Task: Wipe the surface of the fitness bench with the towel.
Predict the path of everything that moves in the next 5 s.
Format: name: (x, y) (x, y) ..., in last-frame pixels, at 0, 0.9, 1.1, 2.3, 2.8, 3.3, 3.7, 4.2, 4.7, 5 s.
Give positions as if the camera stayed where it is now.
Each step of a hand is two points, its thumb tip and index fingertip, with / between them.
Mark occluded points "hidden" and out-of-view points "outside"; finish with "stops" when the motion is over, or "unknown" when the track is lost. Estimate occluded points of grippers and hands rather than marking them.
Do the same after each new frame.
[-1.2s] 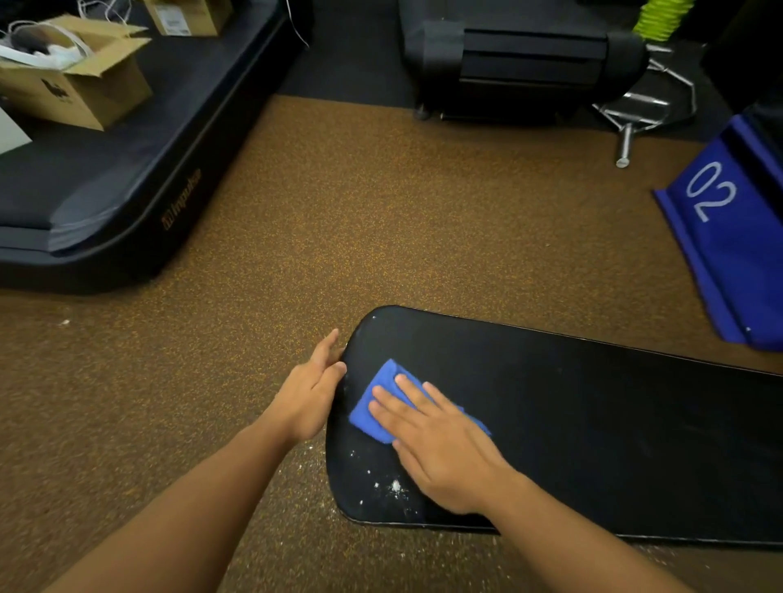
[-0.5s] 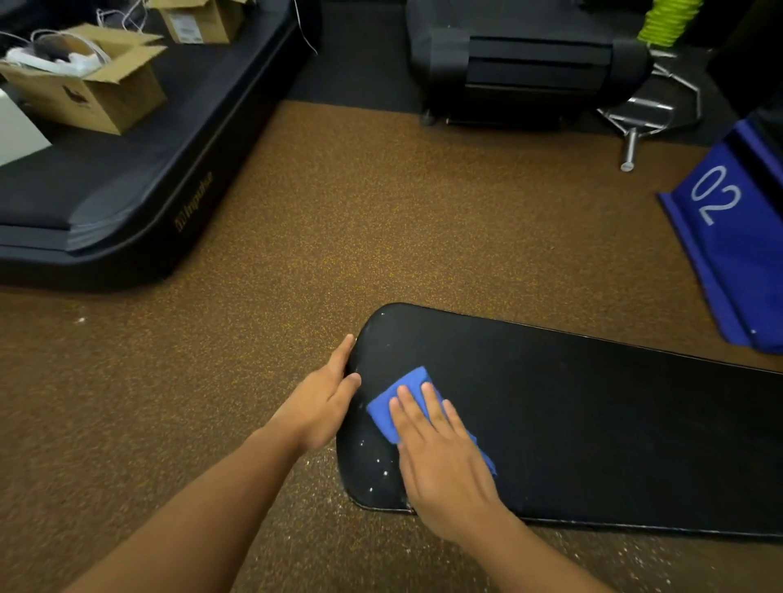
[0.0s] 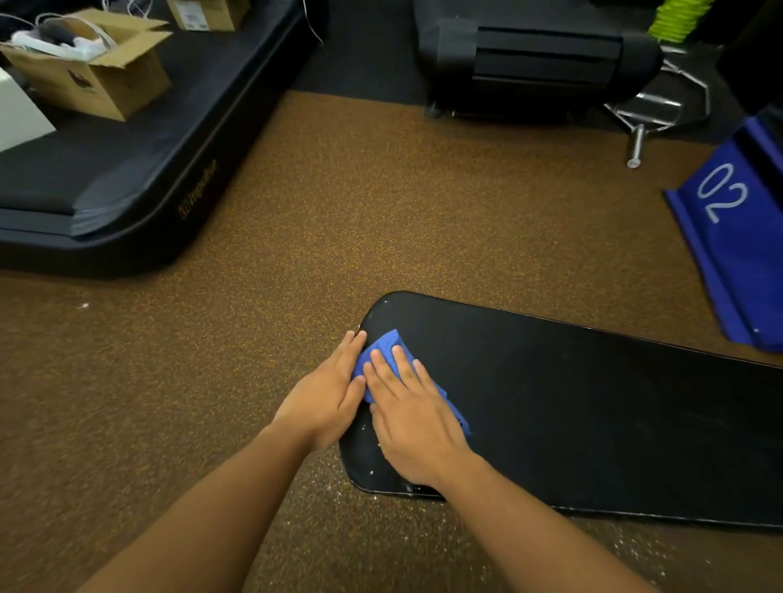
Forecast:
blue towel: (404, 383) (420, 416) (394, 413) (388, 329) (373, 372) (463, 417) (499, 443) (481, 385) (427, 434) (402, 429)
left hand: (365, 373)/(362, 329) (337, 389)/(334, 342) (327, 391)/(324, 345) (331, 371)/(336, 344) (331, 361)/(330, 331) (360, 367)/(355, 333) (395, 373)/(375, 327) (367, 357)/(357, 320) (368, 354)/(366, 322) (368, 357)/(372, 331)
right hand: (375, 405)/(373, 370) (399, 420)/(395, 375) (368, 434)/(365, 386) (361, 322)/(362, 298) (338, 396)/(331, 373) (449, 452)/(443, 403) (476, 483)/(475, 424) (448, 390)/(459, 344) (407, 472)/(397, 413) (348, 457)/(342, 398)

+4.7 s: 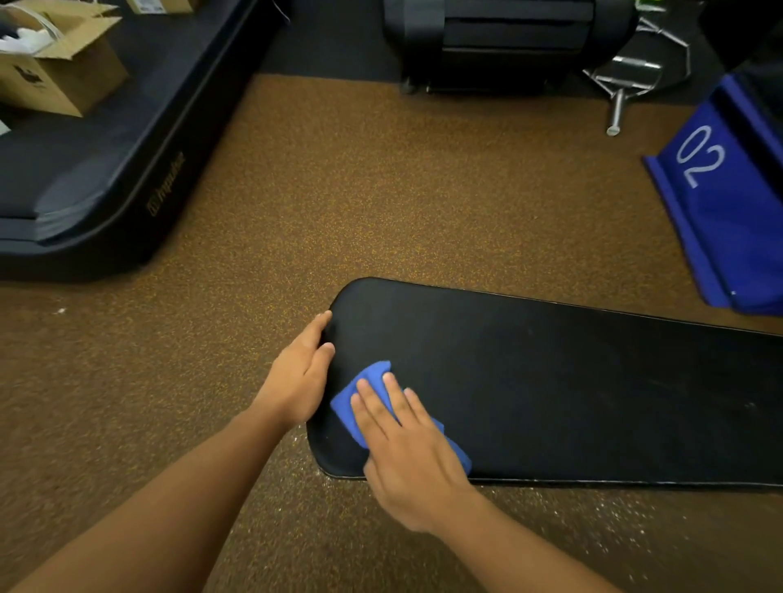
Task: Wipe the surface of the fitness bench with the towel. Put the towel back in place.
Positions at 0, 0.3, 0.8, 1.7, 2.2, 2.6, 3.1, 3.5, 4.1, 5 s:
blue towel: (391, 418) (367, 415) (419, 382) (424, 413) (450, 407) (535, 372) outside hidden hidden hidden
left hand: (329, 343)/(328, 311) (329, 346)/(335, 320) (337, 347)/(336, 319) (369, 391)/(358, 341) (408, 423)/(415, 407) (468, 334)/(469, 325) outside unknown
right hand: (371, 456)/(362, 400) (313, 446)/(305, 389) (393, 388)/(402, 341) (415, 465)/(396, 393) (477, 450)/(461, 421) (590, 359)/(574, 346) outside unknown

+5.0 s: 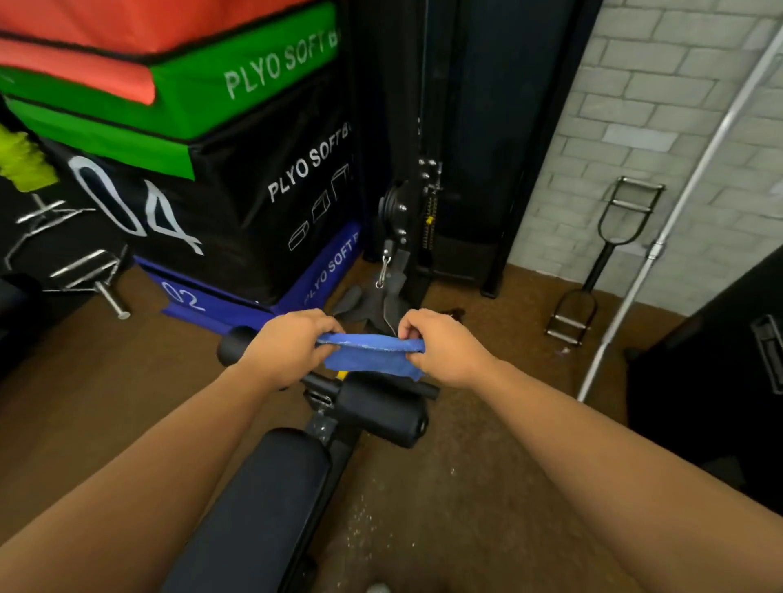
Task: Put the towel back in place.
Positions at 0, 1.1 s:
blue towel: (372, 353) (378, 401)
left hand: (333, 343)/(342, 335) (343, 416)/(353, 403)
right hand: (415, 355)/(405, 341) (404, 441)/(398, 422)

